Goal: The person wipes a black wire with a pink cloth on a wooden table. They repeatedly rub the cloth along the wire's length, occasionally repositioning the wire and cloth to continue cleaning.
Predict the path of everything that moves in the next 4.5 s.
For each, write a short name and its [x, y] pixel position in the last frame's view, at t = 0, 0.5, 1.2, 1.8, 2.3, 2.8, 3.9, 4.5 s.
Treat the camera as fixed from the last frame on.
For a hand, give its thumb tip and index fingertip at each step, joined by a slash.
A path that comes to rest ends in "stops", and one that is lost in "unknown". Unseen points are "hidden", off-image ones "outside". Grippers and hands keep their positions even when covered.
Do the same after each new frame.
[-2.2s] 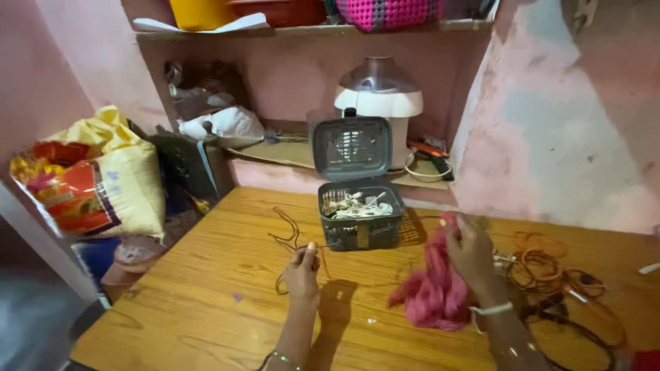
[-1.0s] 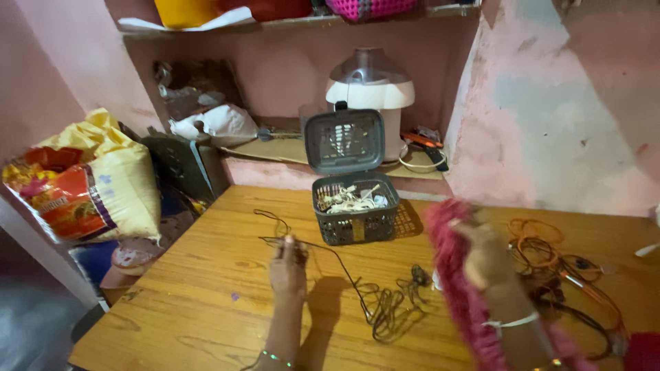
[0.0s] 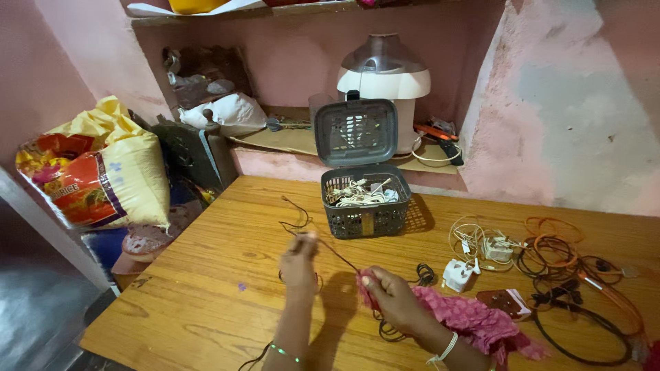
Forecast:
thin black wire: [325, 247] [332, 252] [307, 250] [325, 244] [328, 252] [339, 263] [309, 261] [285, 273]
pink cloth: [454, 314] [440, 311] [434, 332] [405, 297] [459, 314] stops
left hand: [309, 234]/[309, 239] [345, 248]/[350, 255] [287, 234]/[294, 239] [339, 245]/[345, 244] [313, 237]/[325, 236] [331, 246]/[340, 249] [253, 240]/[263, 238] [196, 275]/[203, 268]
right hand: [366, 280]/[359, 282] [370, 278]/[365, 280] [368, 287]/[368, 289] [448, 233]/[440, 229] [423, 255]/[416, 250] [357, 310]/[356, 287] [422, 246]/[421, 241] [591, 240]/[590, 254]

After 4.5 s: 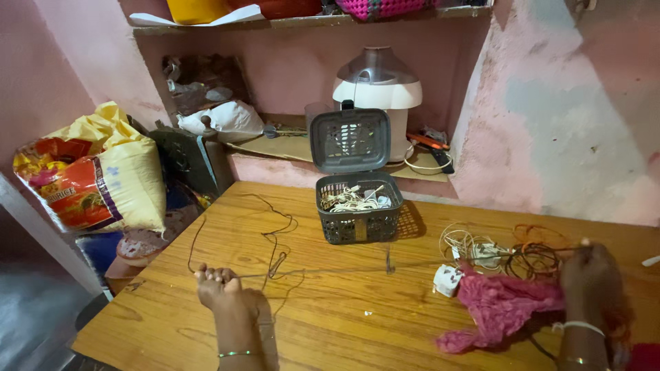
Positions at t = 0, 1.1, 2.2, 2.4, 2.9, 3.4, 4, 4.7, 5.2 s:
thin black wire: [284, 272] [299, 239] [310, 263] [305, 262] [340, 244] [323, 245] [319, 252] [336, 265] [329, 257]
pink cloth: [500, 307] [417, 277] [429, 307] [436, 305] stops
left hand: [197, 273]/[204, 267] [301, 241]/[313, 240] [277, 241]/[287, 241] [264, 240]/[275, 237] [363, 254]/[369, 256] [318, 246]/[322, 243] [299, 234]/[313, 235] [364, 258]/[369, 254] [325, 238]/[334, 237]
right hand: [581, 243]/[580, 257] [387, 252]/[384, 242] [358, 288]/[354, 276] [364, 284]/[360, 277] [377, 269]/[372, 266] [365, 277]/[363, 271] [377, 264]/[380, 265] [378, 265]/[375, 257] [374, 271]/[373, 268]

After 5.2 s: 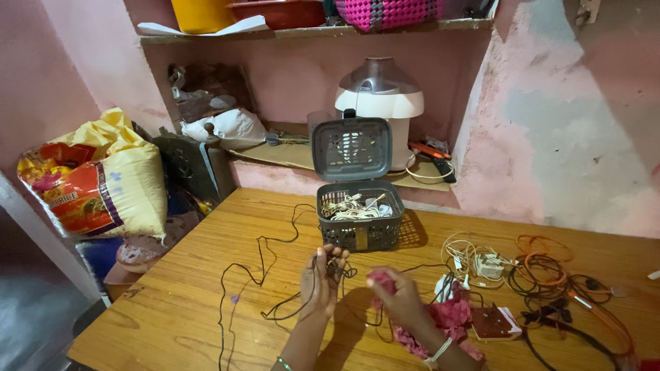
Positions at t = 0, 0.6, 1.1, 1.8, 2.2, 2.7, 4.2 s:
thin black wire: [325, 270] [330, 269] [335, 273] [342, 273] [332, 270] [336, 273] [284, 304]
pink cloth: [435, 319] [438, 319] [438, 316] [440, 316] [437, 319] [443, 319] [482, 320]
left hand: [320, 250]/[330, 249] [334, 255]/[340, 252] [341, 261]/[345, 260] [344, 265]/[347, 261] [333, 258]/[334, 250] [340, 262]/[340, 256] [245, 253]/[247, 255]
right hand: [371, 284]/[370, 281] [374, 289]/[367, 269] [373, 284]/[371, 270] [375, 283]/[372, 270] [355, 301]/[353, 290] [379, 275]/[376, 271] [488, 237]/[487, 230]

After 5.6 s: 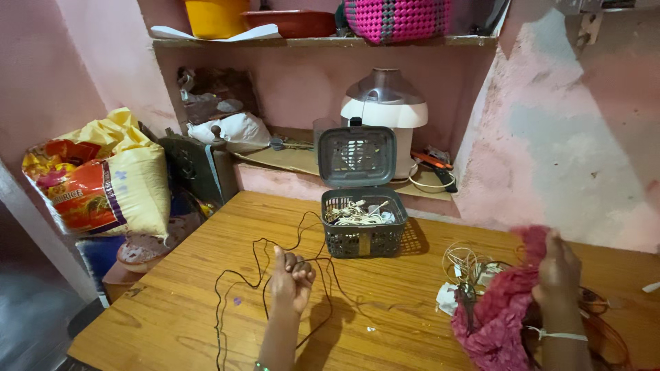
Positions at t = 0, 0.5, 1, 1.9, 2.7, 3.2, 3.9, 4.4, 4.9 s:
thin black wire: [304, 263] [314, 277] [307, 267] [332, 287] [320, 261] [322, 256] [343, 274] [338, 263] [298, 256]
pink cloth: [500, 309] [450, 324] [442, 338] [447, 337] [445, 338] [445, 338] [453, 344] [446, 339] [445, 334]
left hand: [273, 250]/[287, 271] [328, 250]/[333, 281] [261, 249]/[280, 258] [367, 276]/[366, 278] [321, 254]/[324, 256] [327, 254]/[329, 259] [362, 282]/[364, 281] [354, 270]/[350, 273] [294, 249]/[296, 256]
right hand: [555, 233]/[528, 235] [374, 286]/[369, 271] [360, 308]/[358, 315] [372, 292]/[366, 302] [357, 305]/[354, 316] [350, 316]/[351, 328] [370, 313]/[365, 308] [366, 301]/[363, 312] [359, 296]/[365, 315]

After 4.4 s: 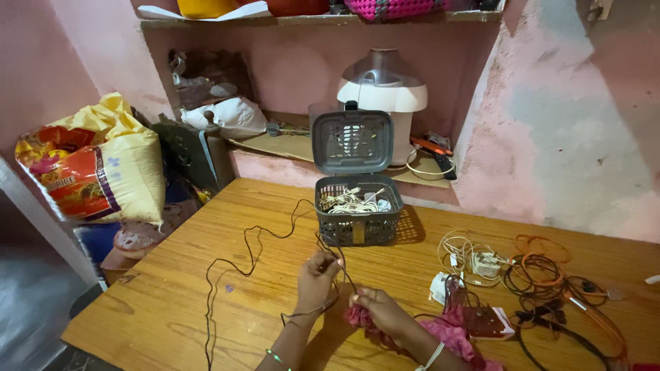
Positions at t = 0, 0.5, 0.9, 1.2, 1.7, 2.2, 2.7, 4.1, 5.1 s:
thin black wire: [325, 256] [283, 250] [292, 253] [327, 260] [336, 271] [324, 261] [330, 266] [275, 252] [284, 265]
pink cloth: [433, 332] [430, 328] [434, 319] [440, 312] [443, 315] [439, 323] [439, 331] [437, 316] [379, 329]
left hand: [341, 263]/[338, 266] [281, 243]/[283, 249] [298, 240]/[306, 247] [348, 259]/[373, 288] [368, 282]/[376, 303] [348, 261]/[353, 266] [361, 275]/[364, 274] [275, 242]/[283, 242] [346, 263]/[348, 270]
right hand: [354, 294]/[350, 305] [344, 290]/[350, 309] [364, 280]/[363, 287] [378, 272]/[373, 276] [384, 267]/[378, 279] [364, 288]/[364, 285] [363, 291]/[364, 293] [422, 245]/[425, 235] [356, 280]/[353, 291]

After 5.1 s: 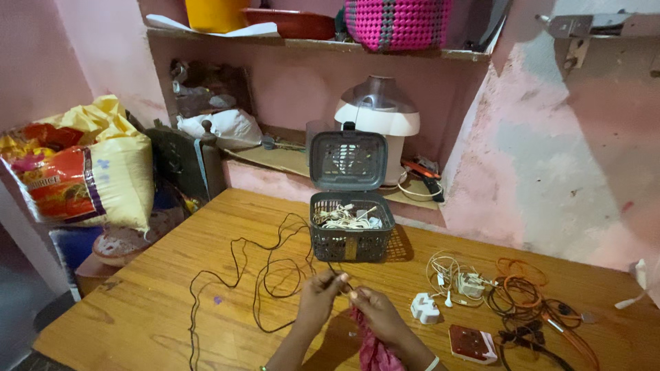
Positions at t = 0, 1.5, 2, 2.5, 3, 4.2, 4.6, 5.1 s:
thin black wire: [284, 276] [272, 267] [269, 264] [277, 274] stops
pink cloth: [375, 345] [379, 325] [427, 295] [384, 318] [392, 322] [383, 338] [384, 334] [393, 328]
left hand: [345, 277]/[346, 284] [320, 267]/[323, 275] [282, 250]/[288, 254] [347, 276]/[346, 283] [349, 278]/[344, 285] [268, 252]/[267, 259] [289, 256]/[296, 265] [347, 276]/[346, 278]
right hand: [354, 295]/[351, 305] [388, 291]/[388, 279] [453, 259]/[449, 232] [383, 283]/[382, 284] [362, 295]/[350, 292] [342, 328]/[348, 340] [354, 311]/[346, 319] [366, 297]/[357, 292]

